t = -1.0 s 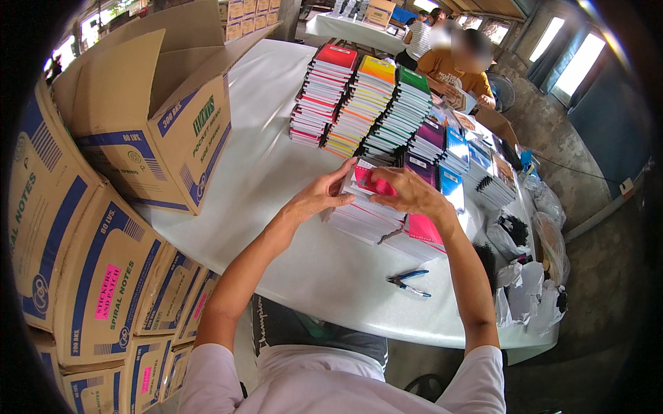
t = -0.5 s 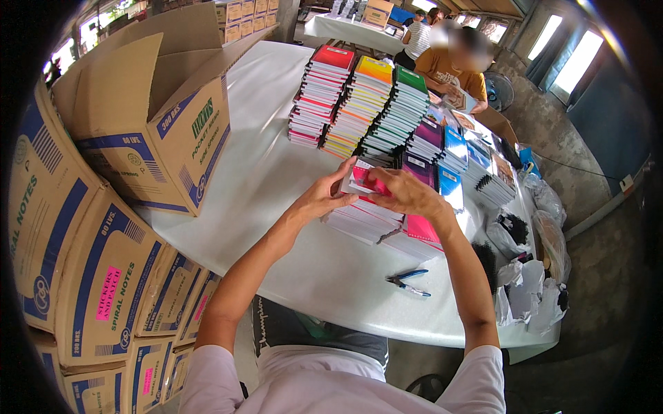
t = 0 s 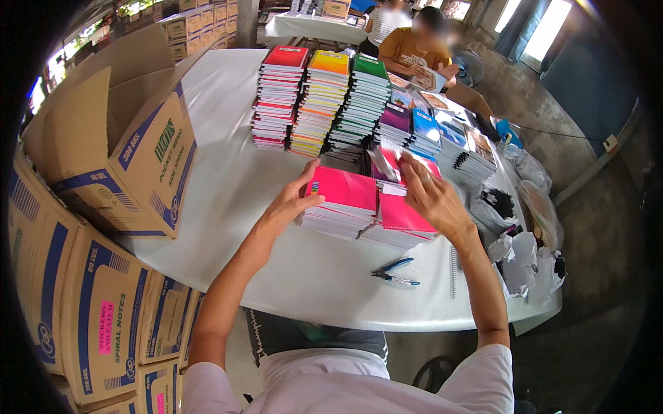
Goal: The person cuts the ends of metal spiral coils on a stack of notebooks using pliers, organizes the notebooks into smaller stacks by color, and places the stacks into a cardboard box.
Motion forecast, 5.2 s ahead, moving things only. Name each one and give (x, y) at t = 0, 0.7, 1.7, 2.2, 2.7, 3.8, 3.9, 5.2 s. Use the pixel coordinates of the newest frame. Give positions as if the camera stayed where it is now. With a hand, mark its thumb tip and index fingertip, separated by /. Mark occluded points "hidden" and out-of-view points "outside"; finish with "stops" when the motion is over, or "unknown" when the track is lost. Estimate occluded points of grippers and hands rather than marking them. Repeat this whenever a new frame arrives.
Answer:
unbound pink notebook with white pages: (390, 167) (411, 205) (411, 207) (411, 206) (414, 192) (393, 183) (394, 184) (405, 208)
left hand: (326, 200)/(319, 161) (333, 199)/(326, 158) (380, 226)/(387, 175) (379, 230)/(384, 180) (363, 187)/(351, 154) (360, 223)/(376, 199) (362, 223)/(378, 199) (376, 222)/(390, 199)
right hand: (406, 196)/(404, 170) (403, 231)/(400, 209) (406, 226)/(402, 210) (407, 221)/(404, 208) (422, 208)/(418, 185) (400, 177)/(407, 172) (401, 178)/(409, 173) (403, 229)/(411, 211)

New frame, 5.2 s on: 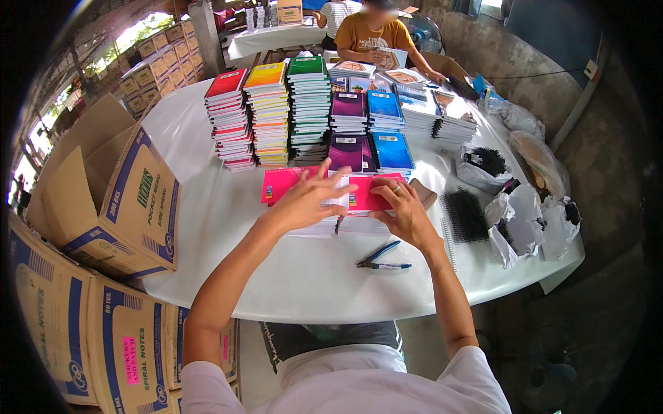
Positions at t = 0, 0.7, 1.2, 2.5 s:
unbound pink notebook with white pages: (368, 193) (360, 192) (330, 187) (323, 292)
pink notebook cover sheet: (295, 186) (297, 187) (287, 184) (324, 289)
left hand: (341, 214)/(350, 188) (328, 194)/(331, 169) (310, 206)/(302, 166) (311, 296)/(299, 254)
right hand: (371, 214)/(375, 194) (363, 190)/(357, 183) (336, 173)/(337, 173) (332, 299)/(340, 288)

